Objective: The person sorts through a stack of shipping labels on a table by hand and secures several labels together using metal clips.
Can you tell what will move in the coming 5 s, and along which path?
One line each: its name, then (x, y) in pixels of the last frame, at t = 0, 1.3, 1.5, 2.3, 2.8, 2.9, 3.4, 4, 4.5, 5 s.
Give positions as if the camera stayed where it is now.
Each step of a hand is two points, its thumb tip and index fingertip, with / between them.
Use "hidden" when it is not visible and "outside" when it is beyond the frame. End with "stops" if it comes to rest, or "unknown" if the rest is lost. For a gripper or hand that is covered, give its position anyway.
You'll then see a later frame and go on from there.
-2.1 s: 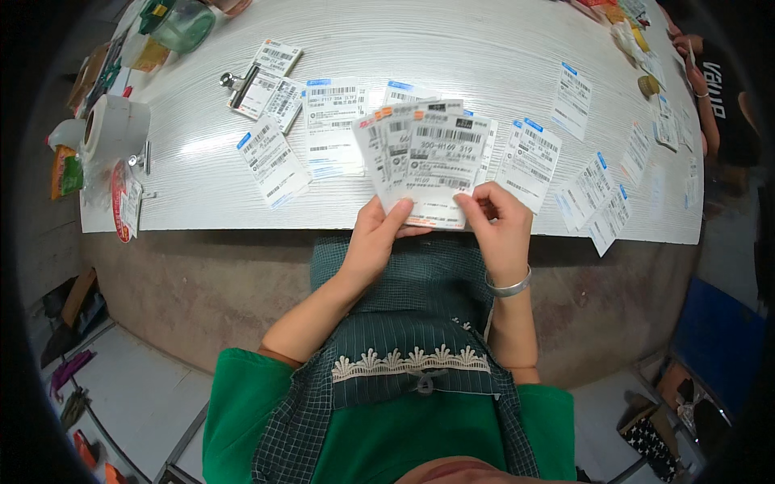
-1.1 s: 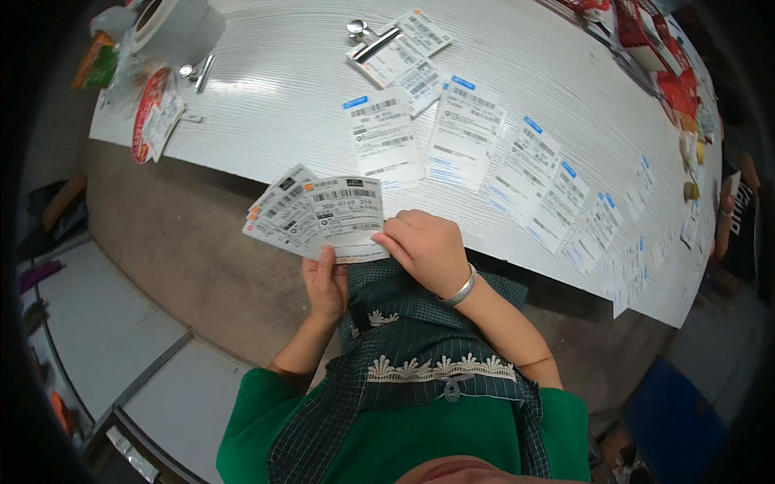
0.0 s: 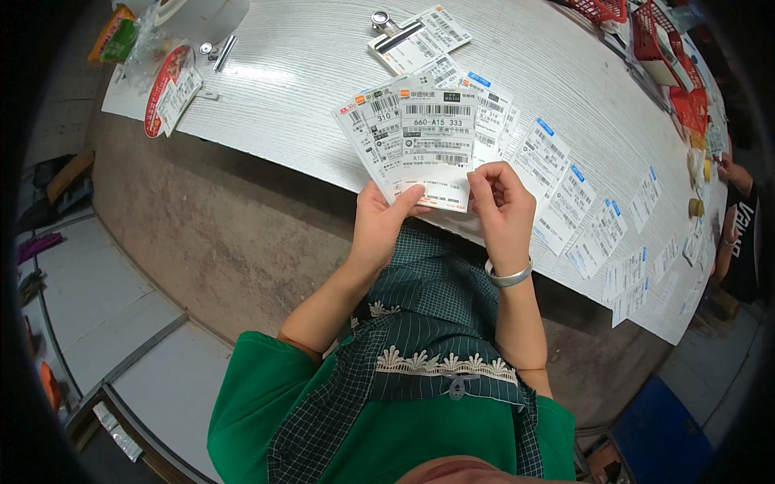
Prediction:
orange-logo shipping label 660-A15: (436, 148) (562, 96) stops
orange-logo shipping label 310 W99: (385, 131) (495, 129) (514, 136) (342, 71) (317, 115) (349, 128) (395, 133) hidden hidden (393, 131)
red-logo shipping label: hidden (444, 109) (461, 110) (294, 85) (264, 130) (282, 127) (322, 149) (376, 139) (562, 206) (603, 247)
red-logo shipping label: hidden hidden hidden hidden hidden hidden hidden (327, 143) (441, 151) (546, 196)
red-logo shipping label: hidden hidden hidden hidden hidden hidden hidden (302, 148) (393, 140) (510, 161)
left hand: (418, 186)/(418, 169) (479, 167)/(479, 156) (491, 169)/(487, 152) (340, 126)/(337, 106) (314, 159)/(306, 142) (332, 172)/(324, 158) (343, 182)/(345, 167) (358, 183)/(358, 165) (437, 197)/(435, 176) (520, 227)/(512, 208)
right hand: (468, 177)/(473, 182) (574, 125)/(573, 133) (541, 164)/(539, 172) (667, 438)/(676, 423) (589, 283)/(596, 241) (452, 181)/(460, 165) (413, 149)/(431, 157) (409, 169)/(418, 175) (557, 237)/(556, 248) (586, 271)/(583, 279)

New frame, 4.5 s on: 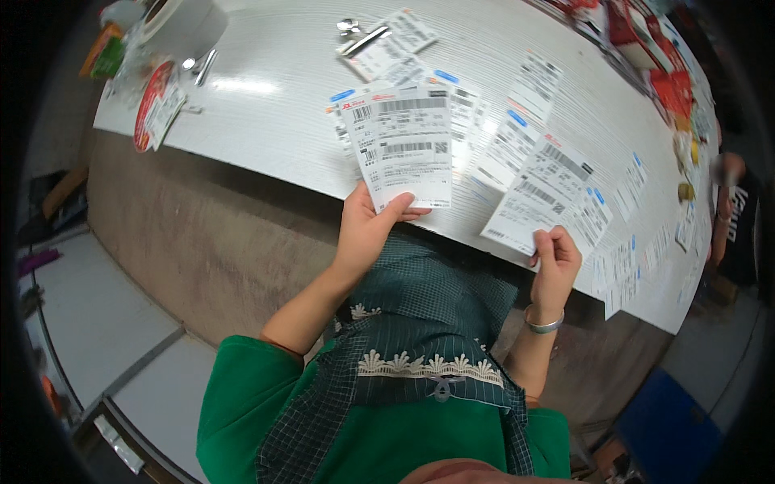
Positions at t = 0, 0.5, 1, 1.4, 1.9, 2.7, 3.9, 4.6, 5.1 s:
red-logo shipping label: (538, 196) (586, 237) (656, 245) (634, 188) (632, 186) (632, 186) hidden hidden hidden
red-logo shipping label: (411, 150) (525, 189) (515, 192) (520, 193) (544, 83) (537, 83) stops
red-logo shipping label: (362, 143) (492, 158) (497, 164) (494, 165) (437, 152) (439, 149) (637, 183) stops
stack of blue-tab shipping labels: (369, 132) (369, 132) (369, 132) (369, 132) (369, 132) (369, 132) (369, 132) (363, 144) (356, 143)
left hand: (408, 195)/(407, 176) (497, 221)/(488, 203) (496, 229)/(490, 207) (497, 229)/(489, 207) (444, 197)/(440, 181) (445, 196)/(446, 179) (314, 164)/(312, 146) (344, 133)/(348, 92) (343, 137)/(344, 107)
right hand: (536, 229)/(536, 241) (571, 263)/(569, 271) (641, 265)/(636, 268) (625, 203)/(624, 214) (550, 112)/(551, 129) (486, 180)/(483, 184) (619, 190)/(623, 197) (389, 166)/(403, 114) (381, 160)/(394, 139)

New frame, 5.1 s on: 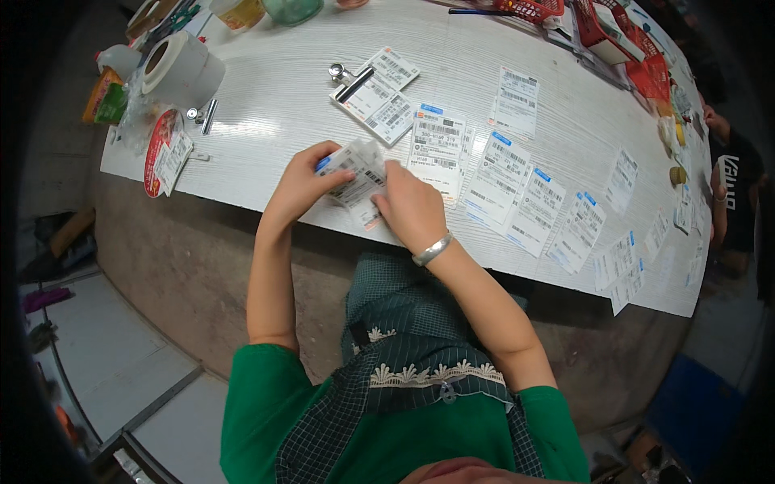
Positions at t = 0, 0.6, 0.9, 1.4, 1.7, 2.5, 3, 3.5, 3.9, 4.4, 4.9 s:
stack of blue-tab shipping labels: (357, 181) (320, 173) (320, 171) (322, 165) (372, 162) (361, 147) (357, 155) (361, 153) (363, 154) (458, 178) (432, 149)
stack of blue-tab shipping labels: (437, 151) (439, 164) (435, 182) (402, 206) (417, 180) (407, 155) (405, 161) (405, 161) (404, 162) hidden hidden
stack of blue-tab shipping labels: (496, 180) (496, 180) (496, 180) (496, 180) (496, 180) (486, 198) (482, 224) (479, 230) (473, 232) hidden hidden
stack of blue-tab shipping labels: (535, 212) (535, 212) (535, 212) (535, 212) (535, 212) hidden hidden hidden hidden hidden (516, 216)
left hand: (344, 177)/(342, 148) (317, 186)/(321, 174) (317, 184)/(320, 173) (320, 180)/(326, 165) (367, 187)/(363, 164) (358, 170)/(351, 152) (356, 176)/(349, 158) (358, 175)/(353, 154) (359, 173)/(355, 152) (445, 184)/(449, 162) (424, 160)/(423, 141)
right hand: (381, 195)/(391, 174) (446, 146)/(457, 122) (443, 169)/(458, 141) (430, 180)/(431, 170) (428, 177)/(438, 149) (502, 171)/(512, 157) (496, 184)/(496, 175) (493, 202)/(501, 189) (491, 197)/(490, 193) (491, 156)/(495, 138) (530, 208)/(531, 187)

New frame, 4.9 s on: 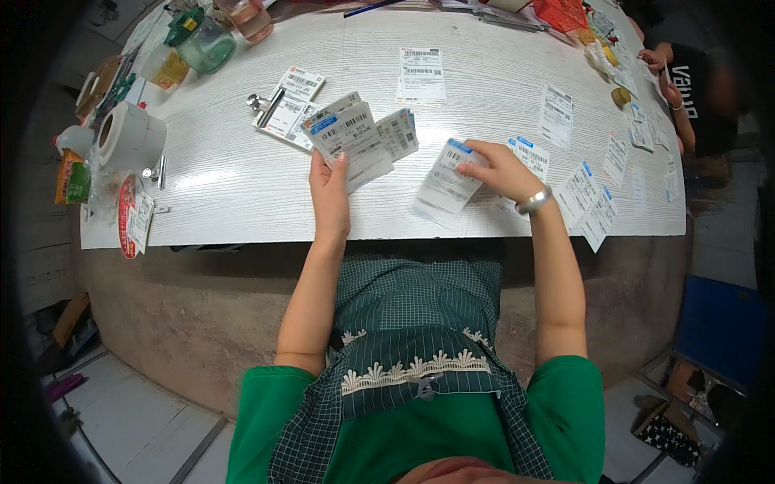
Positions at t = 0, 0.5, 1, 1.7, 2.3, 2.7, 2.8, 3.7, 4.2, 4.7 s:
stack of blue-tab shipping labels: (351, 143) (403, 138) (382, 137) (385, 139) (371, 141) (369, 141) (369, 140) (430, 150) (452, 146) (481, 161)
stack of blue-tab shipping labels: (449, 180) (456, 161) hidden hidden hidden hidden hidden hidden hidden hidden
stack of blue-tab shipping labels: (527, 161) (527, 161) (514, 180) (503, 184) (490, 193) (495, 175) (482, 173) hidden hidden hidden
blue-tab shipping label: (575, 194) (575, 194) (575, 194) (575, 194) (575, 194) (574, 195) (574, 195) (572, 197) (551, 197) (513, 187)
left hand: (344, 155)/(342, 138) (393, 156)/(389, 137) (367, 150)/(358, 129) (371, 150)/(370, 134) (356, 155)/(352, 136) (355, 155)/(350, 139) (354, 154)/(350, 138) (414, 157)/(408, 138) (439, 153)/(433, 132) (468, 169)/(463, 148)
right hand: (462, 169)/(460, 150) (468, 157)/(473, 151) (526, 174)/(535, 150) (520, 178)/(528, 154) (510, 165)/(512, 161) (508, 144)/(510, 142) (494, 139)/(497, 136) (580, 190)/(594, 180) (567, 192)/(578, 183) (545, 190)/(550, 188)

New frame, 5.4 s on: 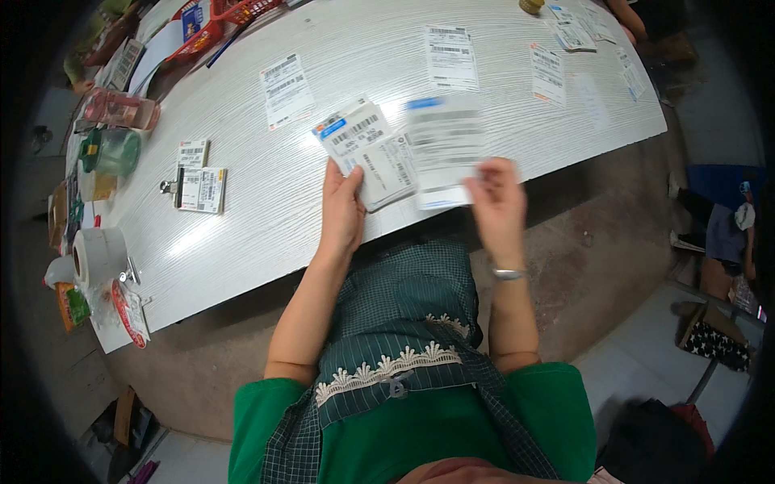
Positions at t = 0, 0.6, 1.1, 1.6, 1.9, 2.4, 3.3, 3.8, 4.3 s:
red-logo shipping label: (287, 91) (287, 91) (287, 91) (287, 91) (287, 91) (287, 91) (303, 95) (284, 186) hidden
red-logo shipping label: (452, 58) (456, 57) (447, 85) (433, 110) (344, 182) hidden hidden hidden hidden
stack of blue-tab shipping labels: (369, 154) (301, 170) (278, 186) (267, 185) (272, 180) (283, 207) (253, 213) (282, 190) (306, 196)
left hand: (357, 167)/(352, 145) (294, 190)/(282, 170) (269, 207)/(258, 189) (261, 204)/(252, 188) (268, 200)/(258, 183) (280, 224)/(269, 204) (248, 232)/(240, 215) (288, 204)/(280, 180) (304, 207)/(293, 178)
right hand: (474, 177)/(483, 166) (464, 45)/(468, 30) (453, 78)/(456, 53) (447, 96)/(452, 74) (365, 142)/(366, 125) (311, 202)/(286, 174) (302, 71)/(305, 58) (296, 172)/(289, 148) (343, 193)/(318, 150)

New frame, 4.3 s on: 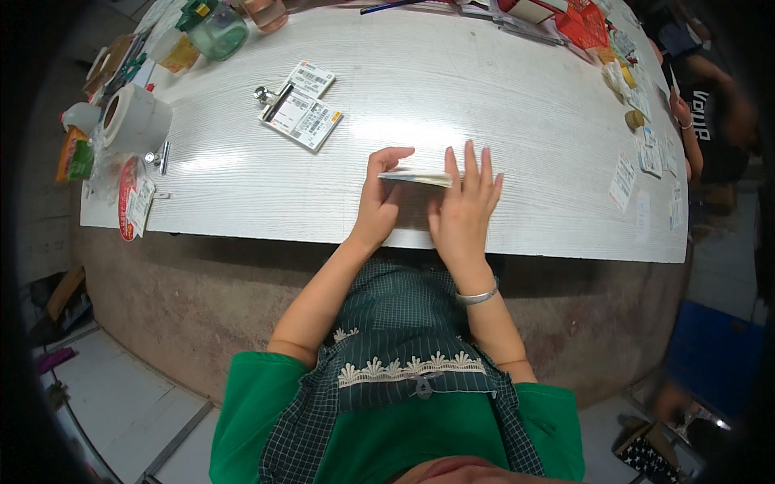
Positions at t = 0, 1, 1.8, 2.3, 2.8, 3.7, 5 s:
metal bulldog clip: (160, 157) (160, 157) (165, 159) (248, 153) (394, 204) (422, 148) (341, 122)
stack of blue-tab shipping labels: (415, 181) (399, 229) (465, 197) (437, 225) (450, 210) (444, 187) (354, 135)
left hand: (403, 189)/(413, 158) (359, 230)/(370, 212) (158, 154)/(147, 160) (231, 162)/(231, 145) (376, 190)/(380, 170) (426, 171)/(420, 152) (344, 117)/(329, 115)
right hand: (447, 197)/(457, 149) (421, 238)/(418, 220) (465, 223)/(463, 204) (444, 245)/(440, 231) (455, 221)/(454, 223) (610, 196)/(611, 191) (367, 101)/(361, 94)

